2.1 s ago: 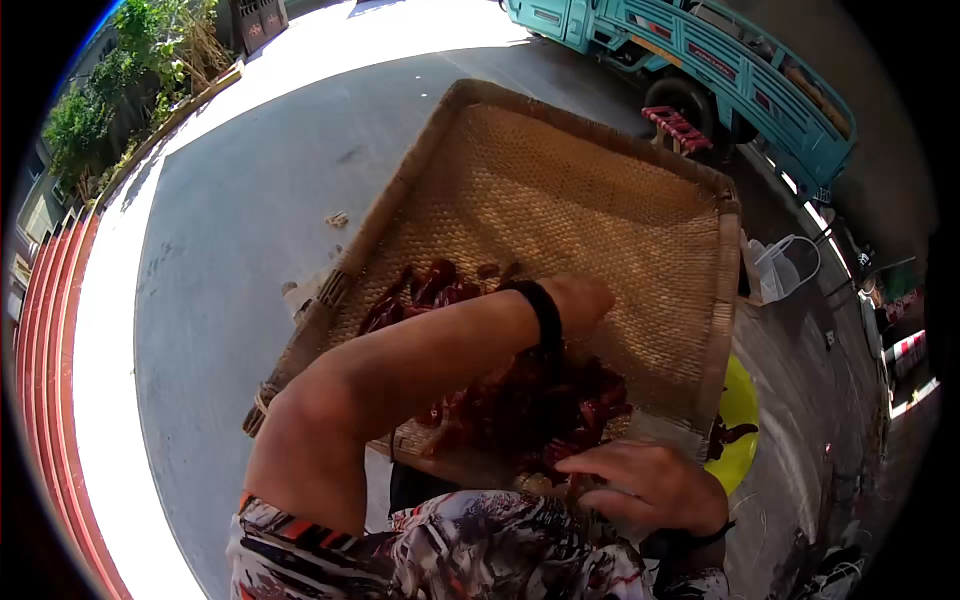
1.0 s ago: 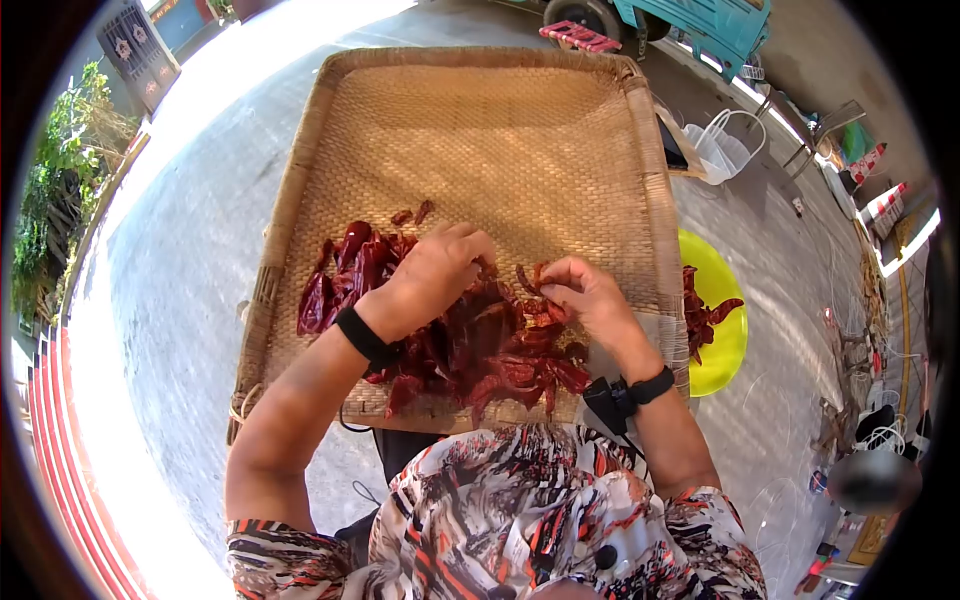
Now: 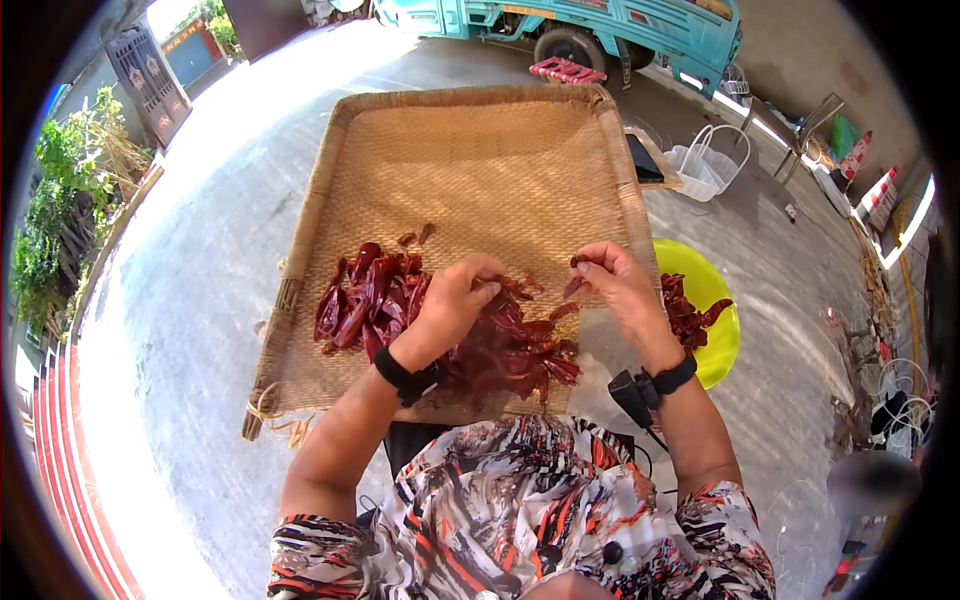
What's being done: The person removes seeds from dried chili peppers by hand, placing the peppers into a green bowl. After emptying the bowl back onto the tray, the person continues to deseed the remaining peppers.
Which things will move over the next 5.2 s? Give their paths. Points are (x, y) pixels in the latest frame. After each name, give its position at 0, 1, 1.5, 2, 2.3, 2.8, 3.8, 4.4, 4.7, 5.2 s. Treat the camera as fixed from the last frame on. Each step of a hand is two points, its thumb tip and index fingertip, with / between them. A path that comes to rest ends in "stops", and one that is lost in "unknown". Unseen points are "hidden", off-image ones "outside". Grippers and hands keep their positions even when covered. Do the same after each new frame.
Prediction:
pile of dried red chili peppers: (447, 321) (431, 321) (428, 323) (428, 323) (435, 331) (458, 329) (473, 333) (473, 340) (454, 346) (467, 342)
small dried chili piece: (574, 282) (655, 275) hidden hidden hidden hidden hidden hidden hidden hidden
wide dark red chili: hidden hidden (540, 336) (542, 331) (616, 292) hidden hidden hidden hidden hidden
left hand: (497, 287)/(496, 269) (499, 303)/(498, 295) (518, 306)/(518, 297) (531, 304)/(529, 295) (481, 299)/(476, 273) (389, 267)/(371, 248) (421, 252)/(414, 228) (485, 316)/(487, 294) (488, 288)/(493, 267) (467, 287)/(473, 272)
right hand: (582, 263)/(578, 256) (660, 273)/(666, 271) (561, 318)/(555, 317) (561, 341)/(553, 335) (625, 309)/(623, 299) (616, 321)/(622, 296) (671, 287)/(689, 264) (567, 325)/(572, 297) (497, 325)/(495, 307) (556, 306)/(548, 301)

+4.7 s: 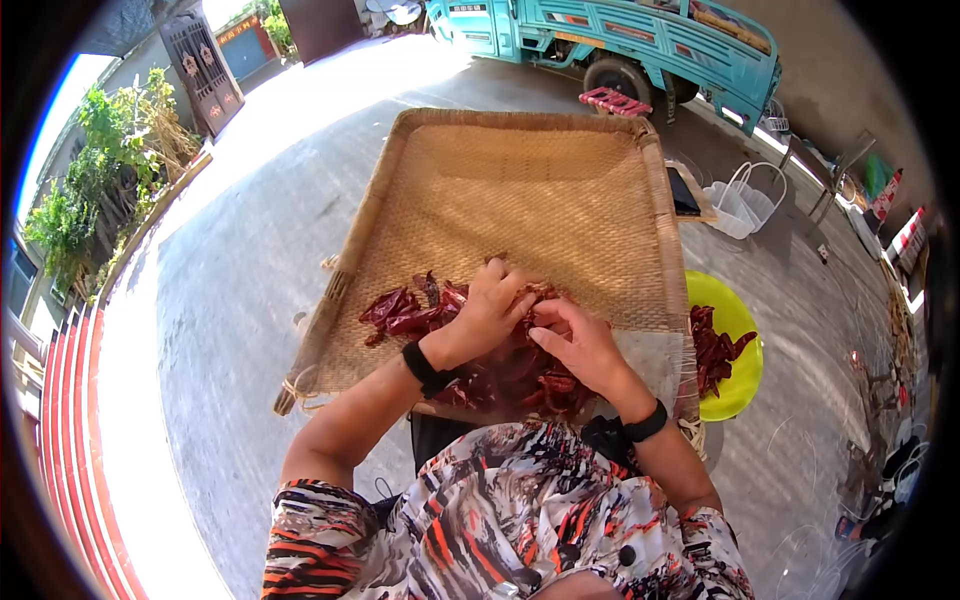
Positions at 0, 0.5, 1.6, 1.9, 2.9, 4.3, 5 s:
pile of dried red chili peppers: (495, 348) (507, 347) (494, 347) (503, 348) (488, 346) (509, 342) (517, 341)
thin dried red chili: hidden hidden (556, 347) (594, 326) hidden hidden hidden
left hand: (531, 299)/(537, 280) (511, 296)/(517, 284) (518, 321)/(514, 321) (515, 341)/(516, 328) (511, 313)/(520, 319) (519, 355)/(520, 345) (499, 352)/(507, 335)
right hand: (536, 332)/(536, 316) (591, 321)/(584, 316) (573, 344)/(568, 342) (618, 325)/(611, 318) (530, 361)/(529, 359) (632, 338)/(618, 333) (663, 339)/(646, 330)

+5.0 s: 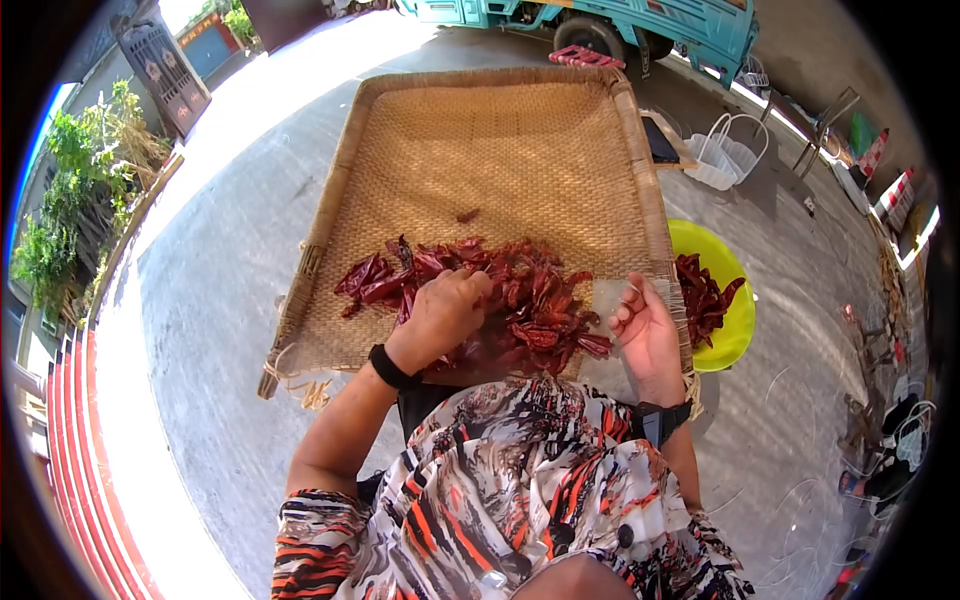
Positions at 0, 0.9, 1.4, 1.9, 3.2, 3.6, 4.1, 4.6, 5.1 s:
pile of dried red chili peppers: (495, 297) (491, 300) (482, 299) (474, 301) (480, 301) (462, 292) (499, 299) (450, 299) (464, 306)
left hand: (477, 310)/(483, 291) (469, 332)/(481, 299) (461, 338)/(462, 315) (453, 342)/(457, 314) (452, 358)/(454, 344) (513, 378)/(533, 358) (449, 291)/(457, 269) (514, 321)/(524, 298) (507, 314)/(510, 296)
right hand: (649, 285)/(631, 276) (675, 275)/(685, 263) (574, 322)/(576, 302) (577, 301)/(569, 304) (610, 300)/(595, 290) (538, 333)/(527, 324) (684, 283)/(661, 277) (544, 327)/(537, 307) (656, 284)/(636, 272)

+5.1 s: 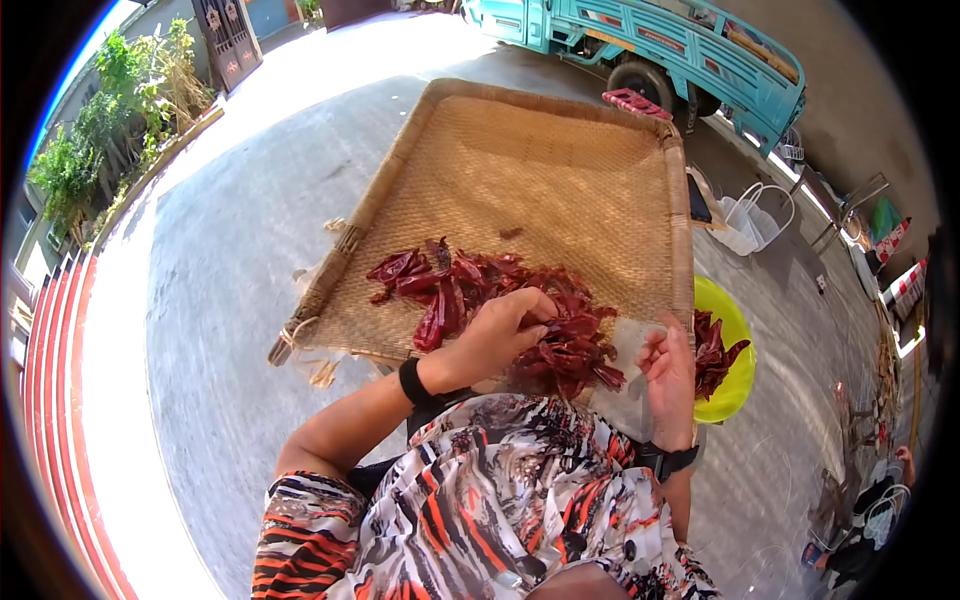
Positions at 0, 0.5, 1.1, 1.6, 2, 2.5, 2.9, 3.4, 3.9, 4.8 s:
pile of dried red chili peppers: (510, 315) (524, 320) (503, 310) (510, 314) (518, 316) (535, 316) (528, 312) (523, 302) (524, 312) (521, 314)
thick dried red chili: hidden hidden (549, 350) (596, 333) (689, 325) (650, 330) (656, 323) hidden hidden hidden
dried red chili: hidden hidden hidden hidden hidden hidden hidden (594, 338) (740, 333) hidden
left hand: (545, 331)/(551, 314) (481, 300)/(486, 275) (513, 352)/(522, 331) (521, 334)/(525, 303) (413, 282)/(414, 254) (492, 293)/(497, 269) (568, 303)/(570, 306) (596, 350)/(600, 341) (569, 330)/(574, 303) (557, 277)/(578, 292)
right hand: (679, 330)/(662, 316) (669, 330)/(657, 329) (597, 345)/(582, 335) (615, 337)/(607, 321) (705, 335)/(719, 321) (666, 344)/(675, 319) (663, 339)/(669, 316) (609, 335)/(610, 326) (737, 327)/(754, 320) (693, 328)/(682, 319)

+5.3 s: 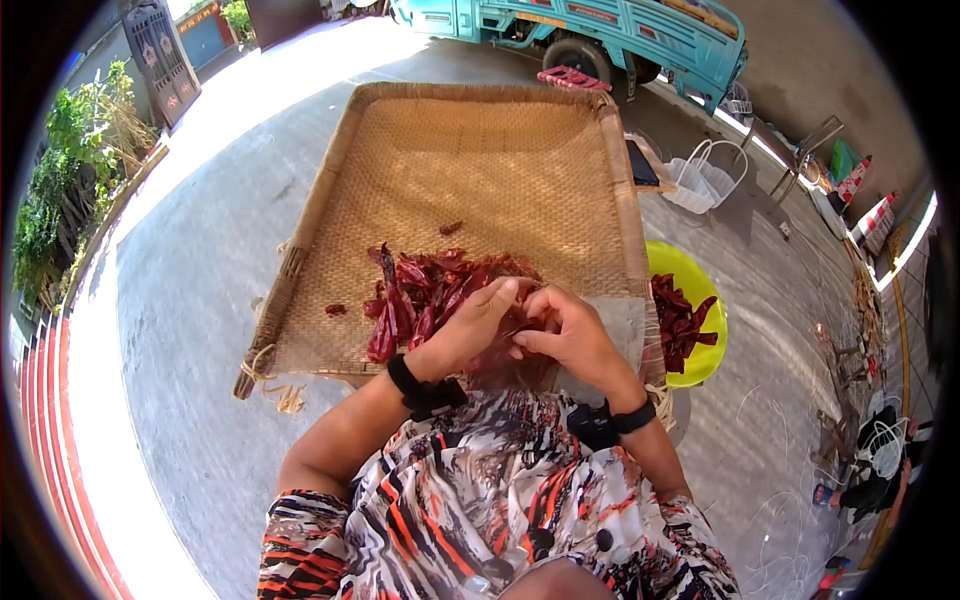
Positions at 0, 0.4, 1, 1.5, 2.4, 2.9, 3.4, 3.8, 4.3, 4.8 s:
pile of dried red chili peppers: (450, 303) (478, 310) (467, 306) stops
dried red chili: hidden hidden (582, 338) (701, 294) hidden hidden hidden hidden hidden hidden
left hand: (516, 282)/(537, 287) (498, 321)/(500, 283) (494, 349)/(517, 323) (494, 354)/(514, 326) (364, 301)/(369, 276) (441, 328)/(443, 306) (462, 258)/(461, 242) (457, 261)/(464, 246) (513, 329)/(536, 305) (388, 348)/(380, 288)
right hand: (519, 335)/(530, 323) (682, 289)/(699, 282) (589, 353)/(592, 328) (693, 304)/(708, 283) (666, 309)/(669, 296) (549, 338)/(550, 313) (648, 293)/(660, 274) (625, 315)/(639, 287) (600, 308)/(602, 296) (653, 310)/(661, 289)

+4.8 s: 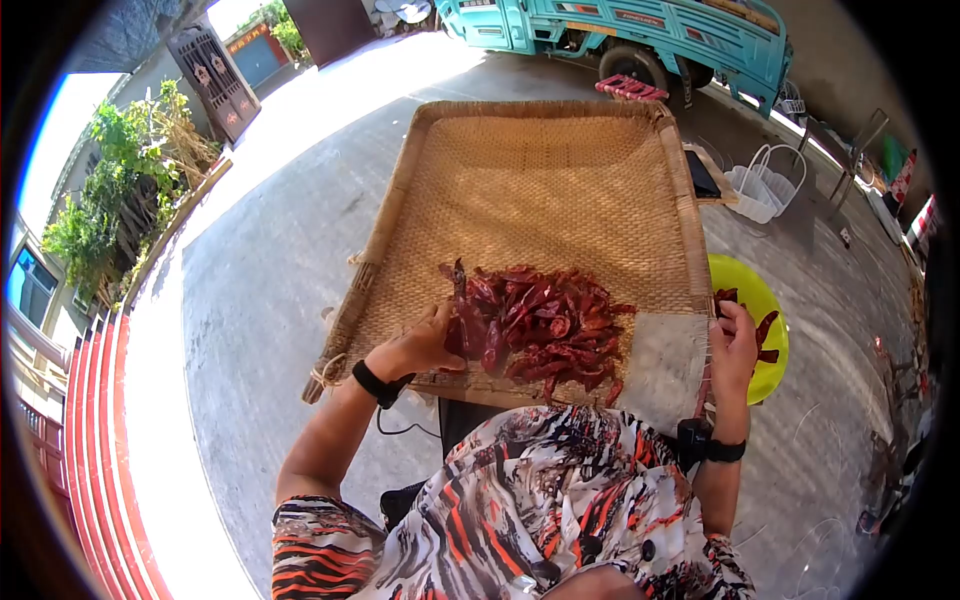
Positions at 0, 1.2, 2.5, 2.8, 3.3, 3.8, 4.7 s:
long dried red chili: hidden hidden (595, 352) (730, 301) hidden hidden hidden
left hand: (458, 360)/(451, 302) (533, 357)/(530, 329) (549, 370)/(550, 348) (501, 365)/(499, 331) (562, 377)/(578, 349) (539, 380)/(554, 372) (559, 366)/(578, 335)
right hand: (715, 326)/(724, 305) (712, 319)/(724, 294) (623, 353)/(618, 332) (722, 321)/(731, 301) (613, 369)/(605, 347) (698, 344)/(703, 321) (615, 378)/(618, 364)

